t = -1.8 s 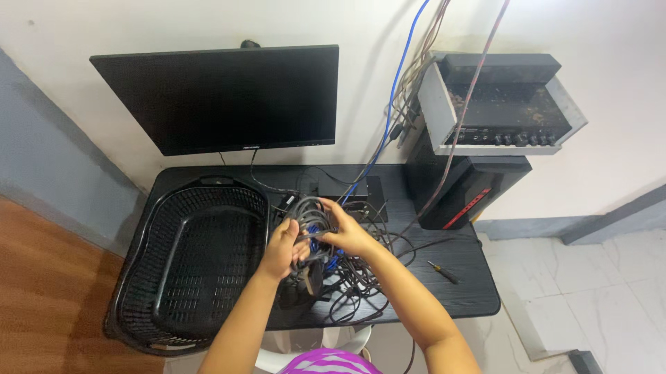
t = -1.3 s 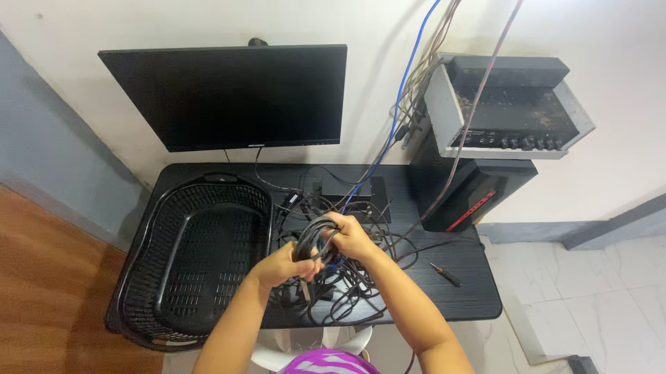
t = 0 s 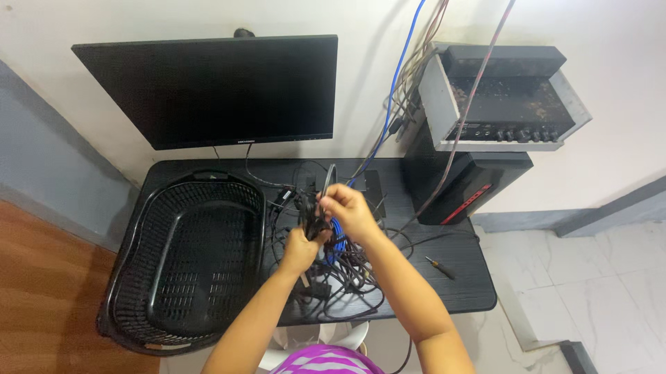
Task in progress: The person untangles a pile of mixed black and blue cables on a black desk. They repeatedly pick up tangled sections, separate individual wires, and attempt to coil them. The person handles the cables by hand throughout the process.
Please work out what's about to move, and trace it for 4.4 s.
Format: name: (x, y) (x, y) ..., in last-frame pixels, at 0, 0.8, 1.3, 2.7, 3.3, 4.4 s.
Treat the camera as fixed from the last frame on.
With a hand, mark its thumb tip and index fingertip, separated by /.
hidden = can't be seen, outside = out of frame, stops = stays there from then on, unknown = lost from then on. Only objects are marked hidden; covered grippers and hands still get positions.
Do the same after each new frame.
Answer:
dark gray coiled cable with metal connector: (312, 216) (313, 215) (316, 220) (296, 208) (302, 210) (306, 222)
left hand: (329, 233)/(328, 226) (328, 231)/(326, 223) (329, 242)/(322, 230) (281, 201)/(287, 210) (315, 228)/(312, 226) (302, 211)/(311, 215)
right hand: (323, 200)/(320, 199) (337, 221)/(337, 223) (358, 180)/(350, 195) (371, 242)/(373, 227) (339, 209)/(345, 208) (338, 249)/(334, 240)

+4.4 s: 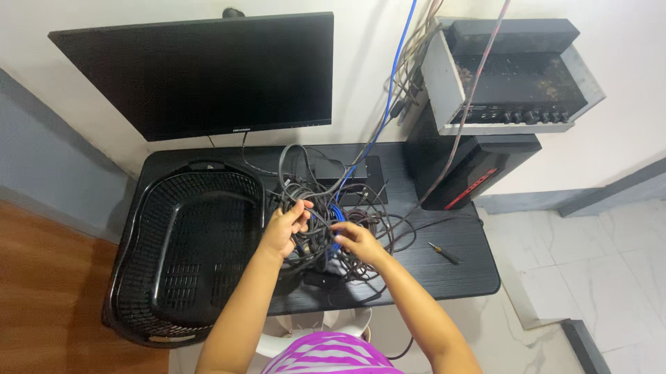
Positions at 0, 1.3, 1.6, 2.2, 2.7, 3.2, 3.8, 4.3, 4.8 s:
dark gray coiled cable with metal connector: (304, 213) (315, 227) (294, 226) (297, 210) (253, 204) (290, 236) (273, 213) (255, 216) (300, 225)
left hand: (299, 202)/(308, 205) (304, 245)/(302, 240) (297, 220)/(298, 226) (296, 223)/(314, 201) (268, 239)/(270, 176) (304, 229)/(318, 234) (267, 222)/(283, 193) (242, 229)/(264, 194) (285, 228)/(318, 208)
right hand: (337, 240)/(332, 230) (379, 191)/(376, 204) (362, 196)/(355, 200) (326, 214)/(322, 177) (345, 200)/(340, 202) (316, 236)/(322, 219) (337, 212)/(330, 205) (367, 213)/(371, 185) (327, 208)/(326, 207)

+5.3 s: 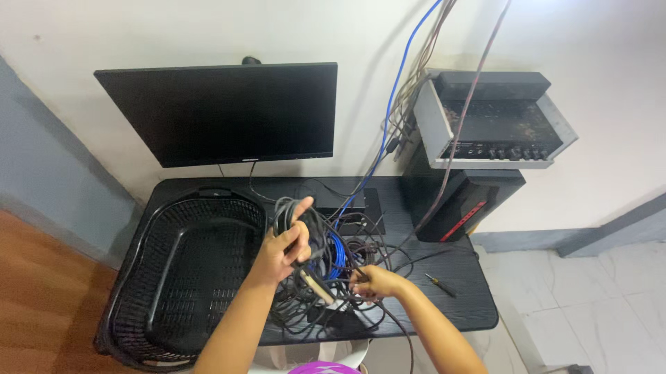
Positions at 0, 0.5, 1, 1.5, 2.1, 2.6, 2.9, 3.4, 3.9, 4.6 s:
dark gray coiled cable with metal connector: (300, 231) (316, 239) (335, 248) (268, 216) (270, 222) (292, 244) (280, 226) (295, 241) (310, 258) (265, 229)
left hand: (296, 229)/(308, 202) (335, 259)/(337, 231) (344, 268)/(350, 247) (277, 226)/(280, 190) (285, 235)/(274, 200) (285, 254)/(307, 225) (285, 235)/(286, 199) (317, 255)/(313, 219) (315, 277)/(334, 258) (265, 244)/(278, 201)
right hand: (355, 291)/(353, 284) (339, 290)/(328, 287) (356, 216)/(363, 212) (328, 250)/(331, 252) (325, 264)/(322, 264) (370, 216)/(370, 213) (339, 267)/(340, 265) (315, 297)/(322, 291) (325, 251)/(332, 242) (403, 213)/(404, 220)

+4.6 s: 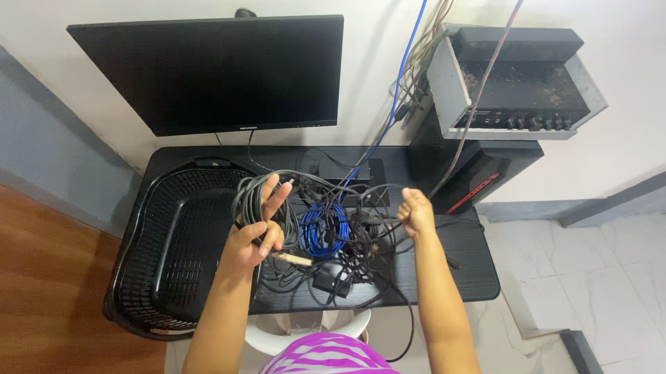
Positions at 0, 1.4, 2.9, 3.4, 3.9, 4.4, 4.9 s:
dark gray coiled cable with metal connector: (262, 208) (290, 211) (287, 205) (287, 203) (268, 196) (307, 207) (288, 207)
left hand: (262, 229)/(274, 181) (309, 228)/(298, 187) (304, 208)/(299, 195) (311, 207)/(301, 198) (287, 198)/(279, 196) (335, 223)/(329, 212) (306, 214)/(304, 211)
right hand: (408, 189)/(409, 196) (353, 216)/(351, 219) (386, 197)/(383, 197) (379, 205)/(378, 204) (427, 192)/(424, 193) (355, 210)/(360, 206) (415, 189)/(414, 189)

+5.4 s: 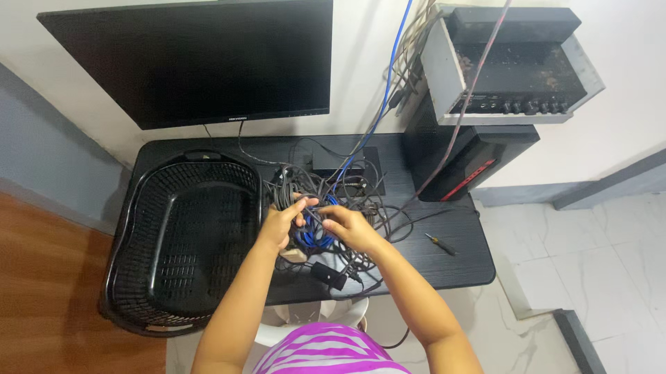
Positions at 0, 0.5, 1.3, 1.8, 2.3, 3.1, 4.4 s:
dark gray coiled cable with metal connector: (291, 199) (270, 199) (270, 205) (287, 206) (295, 198) (293, 207) (259, 206)
left hand: (302, 202)/(304, 199) (272, 198)/(277, 198) (275, 210)/(283, 199) (295, 214)/(304, 202) (307, 219)/(315, 208) (302, 231)/(310, 221) (237, 202)/(253, 199)
right hand: (329, 222)/(326, 213) (401, 181)/(399, 187) (396, 176)/(395, 177) (397, 192)/(397, 176) (354, 189)/(353, 186) (337, 206)/(336, 210) (387, 192)/(395, 188)

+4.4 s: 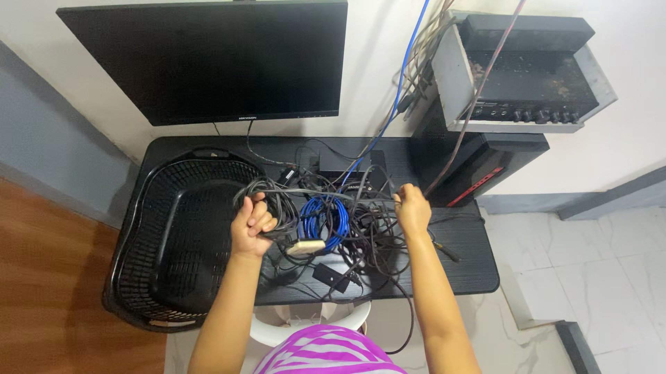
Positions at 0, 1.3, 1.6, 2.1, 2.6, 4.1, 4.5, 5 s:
dark gray coiled cable with metal connector: (265, 205) (265, 209) (266, 212) (275, 209) (330, 209) (358, 236) (390, 235) (378, 228)
left hand: (244, 200)/(260, 198) (252, 194)/(266, 194) (240, 196)/(250, 198) (265, 197)/(275, 197) (352, 231)/(353, 223) (355, 222)/(361, 235) (392, 230)/(392, 240) (366, 208)/(369, 229)
right hand: (393, 196)/(401, 192) (443, 184)/(439, 198) (442, 191)/(433, 195) (412, 191)/(412, 177) (350, 197)/(344, 180) (461, 242)/(467, 229) (407, 247)/(414, 233) (421, 248)/(423, 221)

